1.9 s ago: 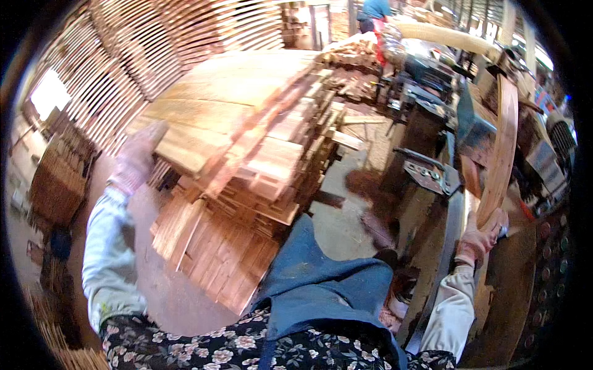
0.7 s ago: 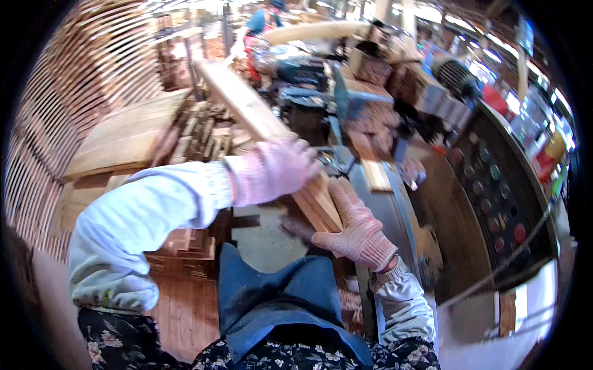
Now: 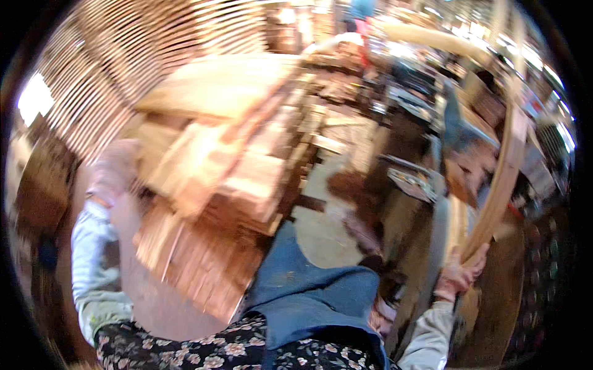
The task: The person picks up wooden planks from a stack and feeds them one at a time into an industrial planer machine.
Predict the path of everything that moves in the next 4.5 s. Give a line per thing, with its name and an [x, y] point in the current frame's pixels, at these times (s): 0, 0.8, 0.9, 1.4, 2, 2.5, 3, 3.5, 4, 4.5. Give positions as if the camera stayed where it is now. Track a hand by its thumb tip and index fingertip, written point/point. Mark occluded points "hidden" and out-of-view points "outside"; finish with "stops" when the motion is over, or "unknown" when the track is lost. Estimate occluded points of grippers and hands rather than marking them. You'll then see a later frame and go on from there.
wooden plank: [505, 176] [451, 249] [456, 227] [459, 195] hidden hidden hidden hidden hidden hidden
wooden plank: [156, 143] [48, 168] [111, 89] [197, 102] [400, 123] [484, 254] [476, 196] [455, 251] [458, 198] hidden
wooden plank: [190, 104] [190, 104] [190, 104] [199, 115] [391, 129] [452, 249] [455, 197] hidden hidden hidden
wooden plank: hidden hidden hidden hidden hidden hidden [242, 65] [240, 66] [337, 84] [449, 297]
wooden plank: hidden hidden hidden hidden hidden hidden hidden [234, 80] [338, 96] [436, 277]
left hand: [143, 145]/[148, 138] [83, 186]/[72, 166] [101, 138]/[98, 120] [182, 113]/[195, 86] [405, 174]/[420, 167] [186, 82]/[194, 69] [188, 67]/[193, 62] [215, 75]/[222, 58] [345, 98]/[345, 88] [297, 57]/[309, 46]
right hand: [458, 252]/[485, 248] [435, 312]/[446, 298] [443, 289]/[452, 275] [426, 197]/[434, 182] [392, 256]/[435, 220] [431, 316]/[469, 313] [444, 269]/[474, 256] [422, 327]/[439, 309] [417, 216]/[436, 182] [396, 363]/[439, 351]

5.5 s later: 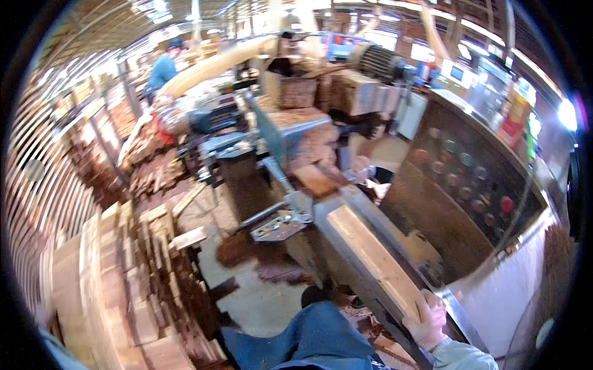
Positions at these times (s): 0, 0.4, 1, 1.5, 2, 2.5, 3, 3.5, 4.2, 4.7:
wooden plank: [375, 259] [341, 206] hidden hidden hidden hidden hidden hidden hidden hidden
wooden plank: hidden hidden [380, 269] [383, 204] [346, 180] [399, 258] [363, 222] [363, 222] hidden hidden
wooden plank: hidden hidden [358, 277] [367, 235] hidden hidden hidden hidden hidden hidden
wooden plank: hidden hidden hidden hidden hidden hidden [219, 256] [388, 288] [362, 219] [331, 162]
left hand: [86, 297]/[64, 272] [217, 270]/[196, 226] [318, 272]/[355, 221] [118, 246]/[101, 206] [216, 245]/[193, 213] [195, 225]/[174, 202] [178, 224]/[180, 200] [220, 259]/[204, 235] [103, 367]/[82, 347] outside/[73, 347]
right hand: [403, 318]/[413, 293] [351, 248]/[357, 228] [391, 316]/[402, 288] [386, 283]/[408, 254] [348, 259]/[367, 223] [397, 308]/[399, 290] [327, 261]/[327, 232] [407, 332]/[409, 314] [388, 292]/[400, 261] [362, 234]/[368, 209]

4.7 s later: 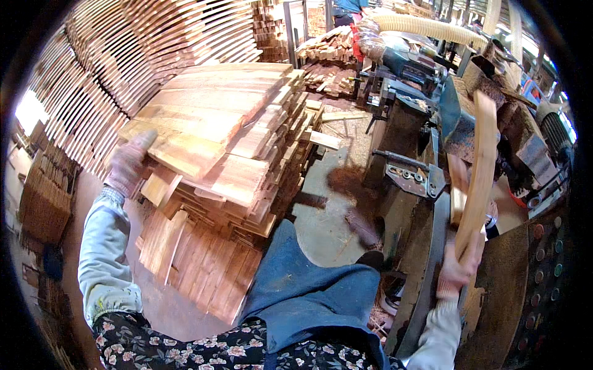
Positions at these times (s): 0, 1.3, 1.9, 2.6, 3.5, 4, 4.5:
wooden plank: [176, 146] [439, 225] [489, 169] [454, 249] [464, 172] hidden hidden
wooden plank: hidden hidden [215, 107] [229, 86] [440, 233] [506, 210] [463, 229]
wooden plank: hidden hidden hidden hidden [237, 65] [255, 74] [185, 83]
left hand: [143, 153]/[150, 129] [433, 226]/[454, 222] [180, 109]/[188, 94] [203, 88]/[211, 70] [357, 92]/[389, 88] [217, 89]/[232, 65] [169, 107]/[157, 99]
right hand: [452, 251]/[474, 234] [402, 320]/[444, 297] [457, 241]/[487, 233] [426, 332]/[442, 315] [405, 326]/[448, 305] [455, 287]/[485, 281] [429, 309]/[460, 292]

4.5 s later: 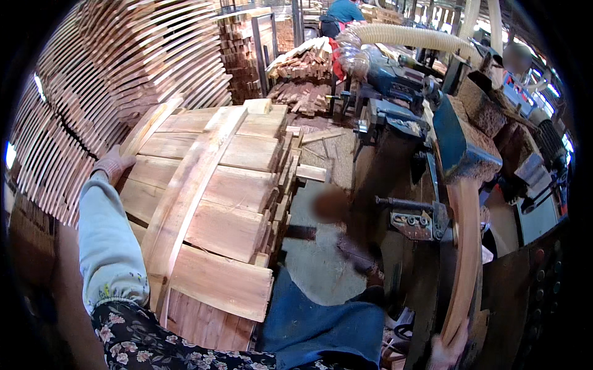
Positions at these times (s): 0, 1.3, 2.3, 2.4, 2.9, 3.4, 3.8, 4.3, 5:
wooden plank: [148, 129] [447, 322] [448, 313] [455, 315] [459, 265] hidden hidden hidden hidden
wooden plank: hidden hidden [191, 250] [185, 246] [216, 233] [451, 314] [499, 251] [470, 235] [463, 237]
wooden plank: hidden hidden [197, 269] [192, 268] [220, 244] [443, 309] [456, 268] hidden hidden
left hand: [135, 161]/[120, 149] [433, 211]/[469, 183] [148, 246]/[166, 203] [152, 268]/[164, 222] [205, 238]/[220, 210] [446, 308]/[450, 301] [184, 200]/[202, 166] [140, 195]/[145, 169] [152, 167]/[157, 144]
right hand: [439, 338]/[467, 318] outside outside/[446, 368] outside [456, 282]/[467, 266] outside/[450, 351] [451, 325]/[484, 314] [440, 308]/[473, 289] [446, 286]/[456, 271]

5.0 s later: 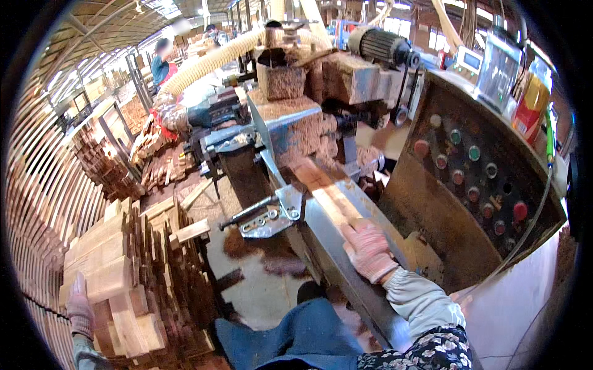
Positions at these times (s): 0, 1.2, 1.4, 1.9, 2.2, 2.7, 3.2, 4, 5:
long-handled brush: [313, 57] [407, 152] [464, 265] [373, 82] [310, 51] hidden hidden [309, 58] [309, 58]
wooden plank: [97, 282] [97, 282] [97, 282] [97, 282] [102, 283] [139, 255] [393, 285] [344, 225] [289, 209]
wooden plank: hidden hidden hidden hidden hidden hidden [95, 275] [95, 245] [160, 220]
wooden plank: hidden hidden hidden hidden hidden hidden hidden [99, 252] [171, 220]
left hand: [82, 294]/[76, 276] [89, 292]/[81, 269] [86, 289]/[80, 267] [91, 295]/[81, 274] [98, 300]/[86, 282] [137, 257]/[141, 238] [286, 246]/[302, 224] [80, 266]/[79, 246] [210, 235]/[207, 221]
right hand: [348, 245]/[346, 227] [464, 130]/[454, 124] [531, 222]/[519, 215] [438, 71]/[430, 77] [343, 37]/[349, 43] [238, 271]/[220, 214] [410, 355]/[431, 326] [381, 300]/[396, 265] [277, 278]/[259, 221]

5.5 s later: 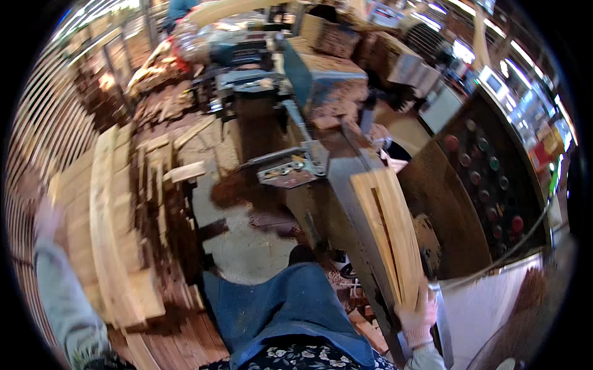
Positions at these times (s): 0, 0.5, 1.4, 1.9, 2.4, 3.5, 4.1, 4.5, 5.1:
wooden plank: [400, 236] [356, 107] [345, 146] [350, 149] hidden hidden hidden hidden hidden
wooden plank: [107, 227] [104, 204] [103, 171] [289, 186] [421, 213] [356, 169] [329, 163] hidden hidden
wooden plank: hidden hidden [101, 183] [276, 195] [383, 222] hidden hidden hidden hidden
wooden plank: hidden hidden hidden [101, 314] hidden [99, 253] [221, 169] [405, 228] [348, 139]
wooden plank: hidden hidden hidden hidden hidden [107, 266] [227, 157] [378, 231] hidden
left hand: [104, 190]/[105, 170] [333, 228]/[339, 200] [121, 188]/[95, 171] [274, 128]/[263, 121] [97, 236]/[90, 200] [90, 279]/[76, 246] [295, 205]/[290, 196] [126, 175]/[140, 155] [65, 237]/[62, 213]
right hand: [399, 311]/[425, 282] [344, 170]/[375, 149] [357, 188]/[358, 171] [308, 251]/[297, 200] [401, 291]/[431, 264] [380, 224]/[380, 205] [321, 259]/[319, 200] [400, 304]/[424, 274] [353, 213]/[376, 181]

